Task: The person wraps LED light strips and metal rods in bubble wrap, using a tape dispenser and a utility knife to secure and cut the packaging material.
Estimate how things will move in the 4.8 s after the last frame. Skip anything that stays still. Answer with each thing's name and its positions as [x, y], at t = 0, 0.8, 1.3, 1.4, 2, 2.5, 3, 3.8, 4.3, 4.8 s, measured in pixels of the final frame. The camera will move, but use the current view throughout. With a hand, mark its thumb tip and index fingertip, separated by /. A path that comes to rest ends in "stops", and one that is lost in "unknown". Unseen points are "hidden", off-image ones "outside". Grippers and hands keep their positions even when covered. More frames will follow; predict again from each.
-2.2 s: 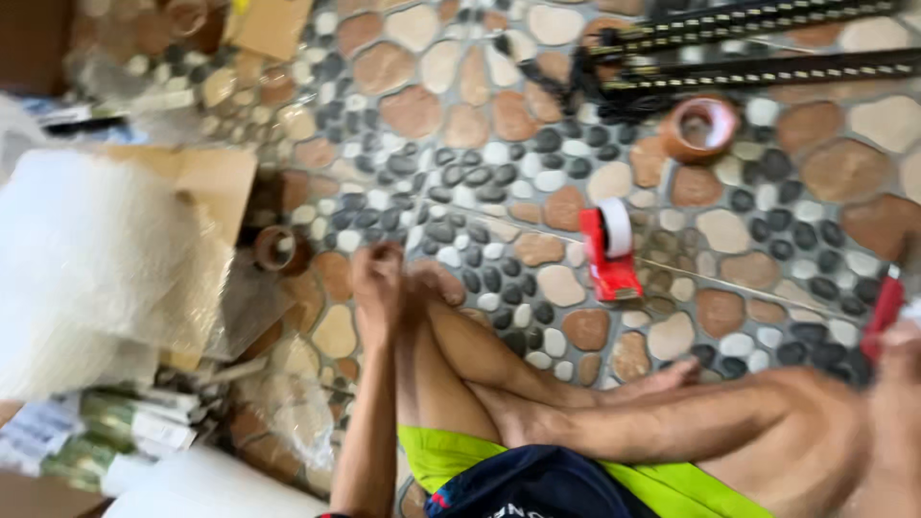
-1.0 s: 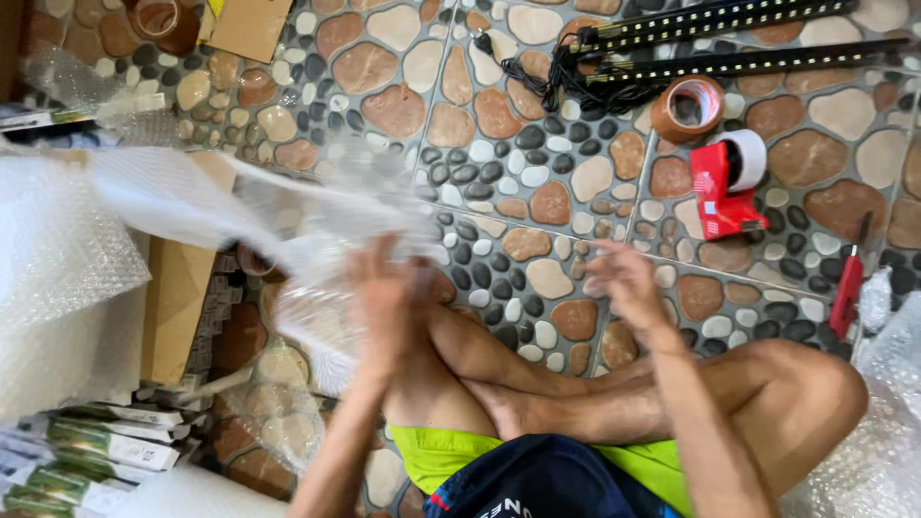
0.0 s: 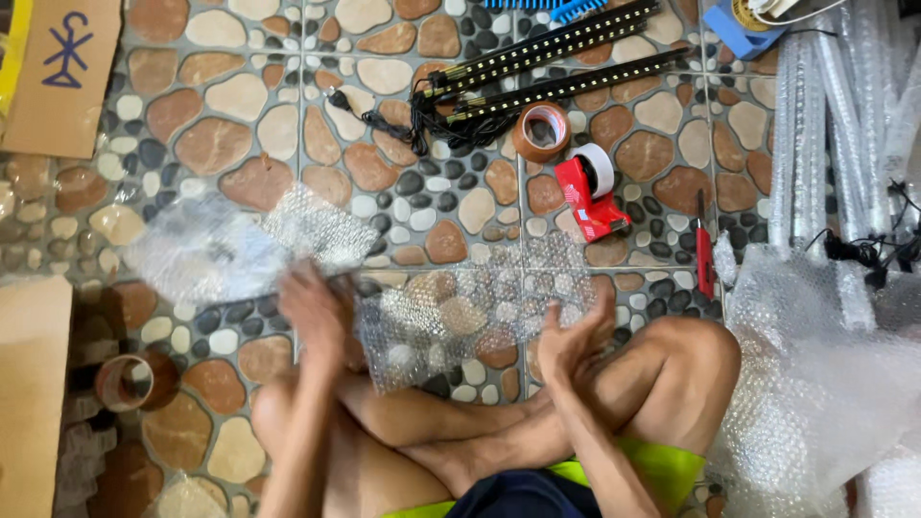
black LED light bar with cord: [568, 85] [560, 76] [622, 45] [631, 45] [553, 301] [515, 319] [473, 312] [474, 318] [474, 319] [471, 307]
clear bubble wrap sheet: [482, 309] [493, 293] [493, 293] [493, 293] [493, 293] [493, 293] [493, 293] [493, 293] [474, 295] [471, 283]
clear bubble wrap sheet: [245, 248] [208, 257] stops
left hand: [344, 286]/[321, 269] [363, 264]/[315, 255] [358, 255]/[320, 242] [373, 244]/[322, 222] [283, 342]/[280, 351] [321, 353]/[296, 346] [452, 323]/[447, 304] [453, 328]/[444, 314] [481, 353]/[472, 317] [469, 301]/[458, 300]
right hand: [551, 309]/[595, 296] [577, 91]/[567, 70] [614, 73]/[611, 49] [623, 77]/[624, 54] [604, 296]/[596, 265] [542, 320]/[538, 306] [500, 321]/[496, 305] [502, 330]/[502, 310] [510, 339]/[506, 334] [525, 316]/[528, 303]

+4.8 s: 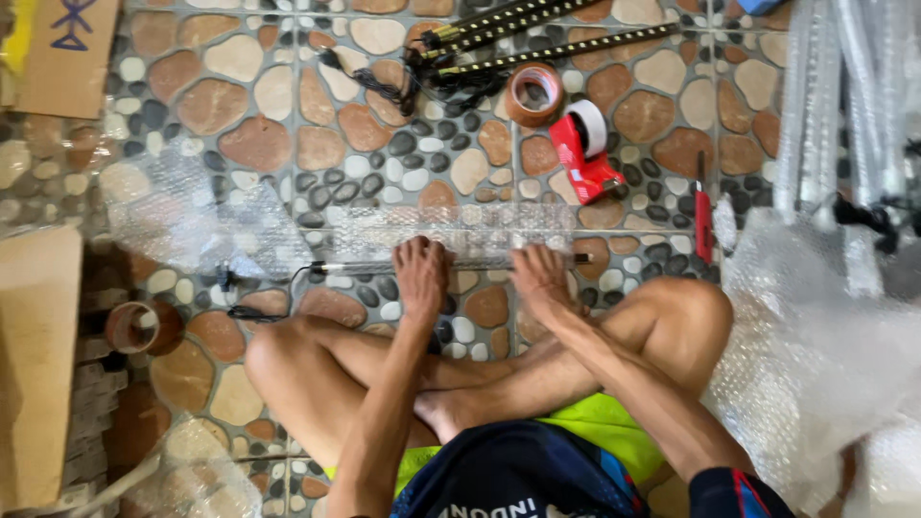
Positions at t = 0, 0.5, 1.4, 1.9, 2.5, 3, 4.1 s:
black LED light bar with cord: [453, 263] [453, 274] [424, 273] [445, 333] [446, 315] [469, 326] [439, 174]
clear bubble wrap sheet: [453, 239] [451, 249] [425, 264] [450, 330] [449, 313] [472, 323] [444, 168]
left hand: [455, 260]/[444, 259] [472, 279]/[444, 269] [426, 293]/[418, 272] [466, 351]/[459, 356] [475, 329]/[467, 342] [492, 347]/[478, 364] [478, 175]/[468, 199]
right hand: [512, 276]/[515, 263] [513, 282]/[531, 267] [502, 244]/[500, 235] [605, 180]/[610, 173] [579, 223]/[583, 223] [490, 245]/[497, 226] [485, 291]/[504, 286]

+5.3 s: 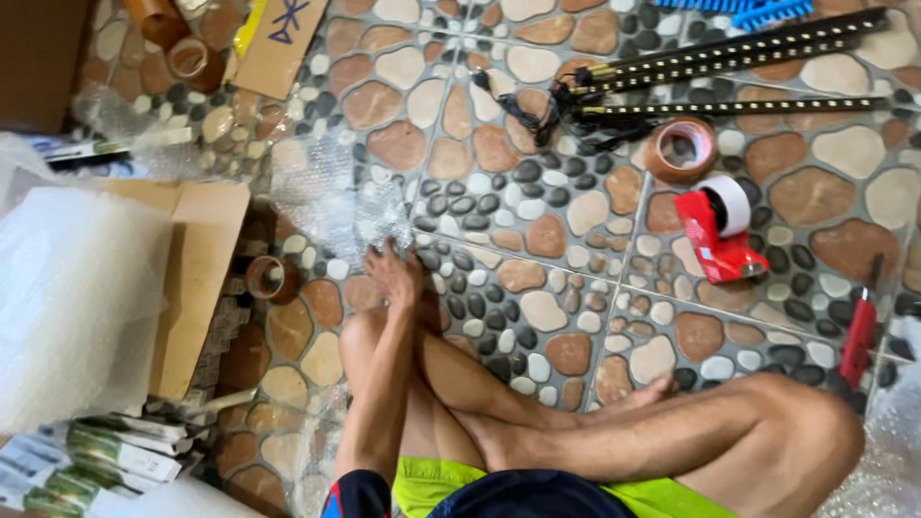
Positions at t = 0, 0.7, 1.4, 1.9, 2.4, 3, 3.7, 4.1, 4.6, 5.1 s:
red utility knife: [861, 328] [861, 328] [861, 328] [861, 328] [861, 328] [861, 328] [861, 328] [861, 328] outside [625, 346]
clear bubble wrap sheet: [343, 201] [556, 281] [538, 273] [512, 229] stops
clear bubble wrap scrap: [129, 132] [129, 132] [129, 132] [129, 132] [249, 196] [519, 341] [555, 306] [561, 291] [569, 293] [550, 310]
left hand: [412, 255]/[389, 241] [548, 319]/[553, 299] [468, 222]/[463, 219] [355, 176]/[323, 163] [233, 173]/[239, 173] [489, 438]/[528, 454] [435, 262]/[433, 260] [615, 328]/[602, 279] [606, 348]/[605, 306] [587, 336]/[617, 308]

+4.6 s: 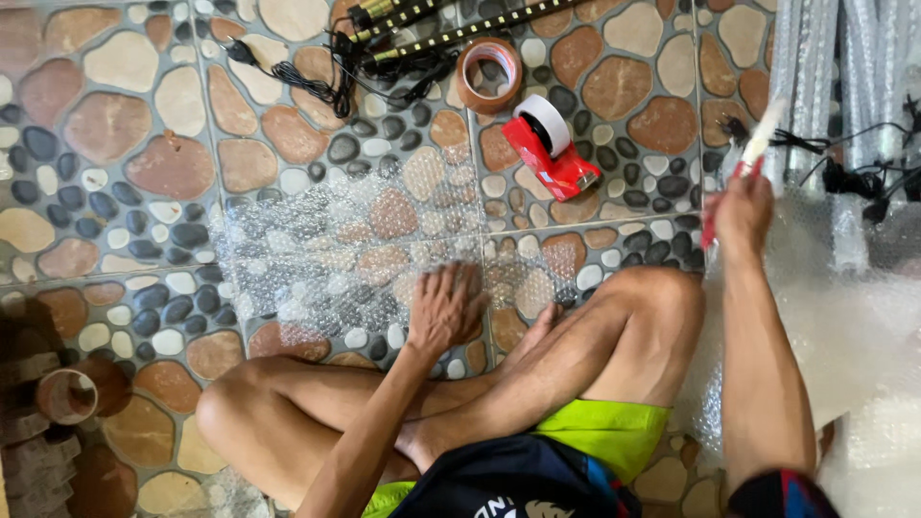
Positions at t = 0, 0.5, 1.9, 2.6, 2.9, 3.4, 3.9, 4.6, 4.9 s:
red utility knife: [741, 176] [502, 300] [559, 265] [498, 301] [507, 348] [562, 223] [620, 222] stops
clear bubble wrap scrap: [417, 291] [410, 310] [524, 296] [538, 273] [572, 272] [632, 218] [652, 207] stops
small bubble wrap piece: hidden hidden hidden hidden [425, 282] [430, 294] [461, 280] [482, 226] [477, 214]
left hand: [488, 307]/[473, 267] [469, 300]/[485, 262] [501, 322]/[496, 292] [470, 303]/[501, 266] [468, 285]/[504, 265] [454, 334]/[456, 306] [407, 268]/[358, 241] [342, 298]/[287, 257] [345, 297]/[288, 258]
right hand: [731, 194]/[719, 193] [498, 331]/[508, 317] [542, 261]/[542, 270] [501, 315]/[504, 319] [525, 370]/[555, 336] [553, 258]/[564, 263] [489, 311]/[496, 285] [478, 290]/[474, 220] [466, 251]/[472, 242]

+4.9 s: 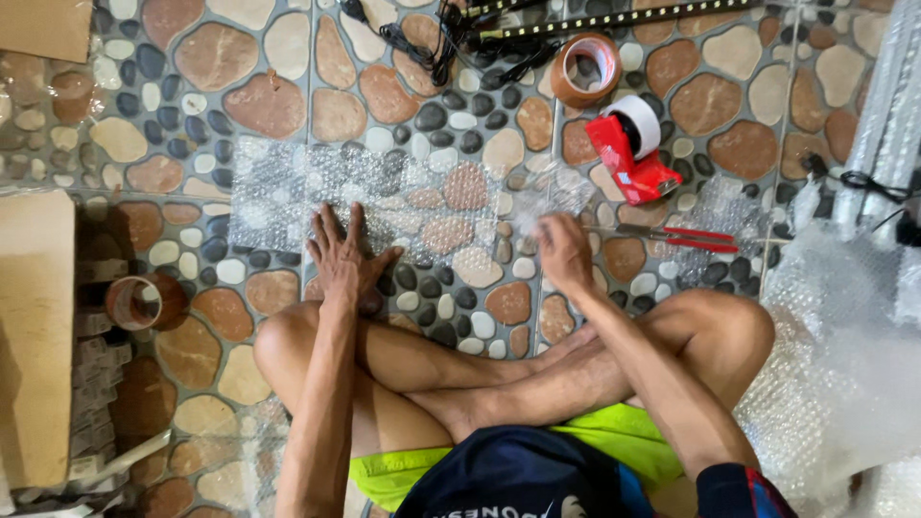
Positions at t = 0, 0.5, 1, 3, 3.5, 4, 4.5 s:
small bubble wrap piece: [547, 201] [520, 208] [513, 207] stops
left hand: [405, 259]/[357, 211] [408, 258]/[358, 210] [409, 253]/[361, 206] [369, 293]/[387, 301] [438, 248]/[446, 242] [510, 189]/[513, 160] [506, 234]/[495, 185]
right hand: [531, 235]/[537, 227] [502, 277]/[516, 242] [501, 276]/[516, 242] [432, 309]/[434, 303] [471, 320]/[475, 309] [473, 250]/[488, 262] [527, 226]/[530, 227]

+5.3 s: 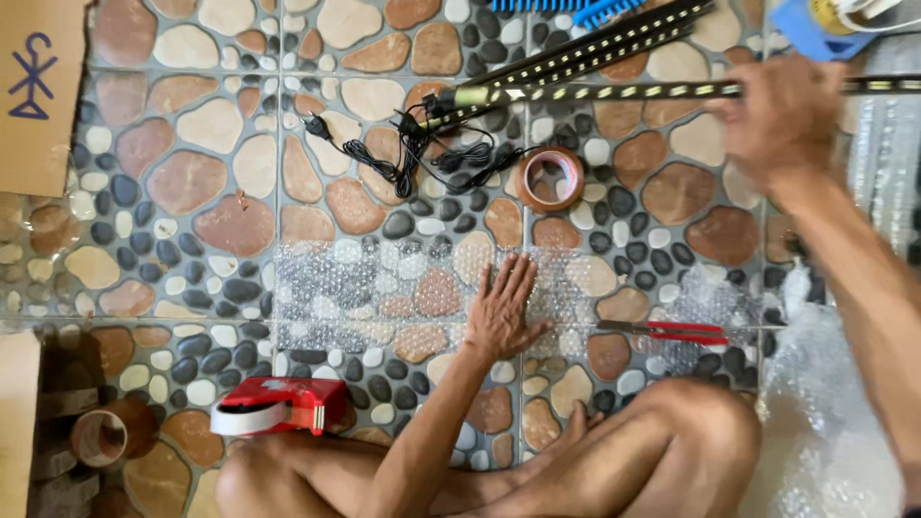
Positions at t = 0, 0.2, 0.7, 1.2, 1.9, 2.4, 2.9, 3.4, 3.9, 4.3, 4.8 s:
black LED light bar with cord: [676, 91] [749, 143] [531, 475] [428, 352] [411, 371] [410, 366] [418, 368] [413, 355] [421, 301] [365, 341] outside
clear bubble wrap sheet: [424, 299] [419, 313] [419, 313] [419, 313] [419, 313] [420, 304] [424, 310] [422, 303] [431, 279] [379, 319] outside
left hand: [556, 325]/[534, 269] [537, 292]/[467, 243] [191, 329]/[198, 333] [246, 330]/[237, 318] [452, 371]/[438, 335] [451, 339]/[440, 328] [436, 318]/[427, 327] [456, 332]/[426, 320] [460, 297]/[436, 282] [393, 334]/[385, 316] outside
right hand: [709, 104]/[726, 87] [915, 145]/outside [607, 355]/[606, 334] [472, 344]/[471, 329] [487, 369]/[486, 368] [495, 335]/[489, 334] [502, 335]/[511, 319] [506, 327]/[530, 315] [480, 312]/[493, 274] [470, 331]/[468, 301] [308, 431]/[314, 378]

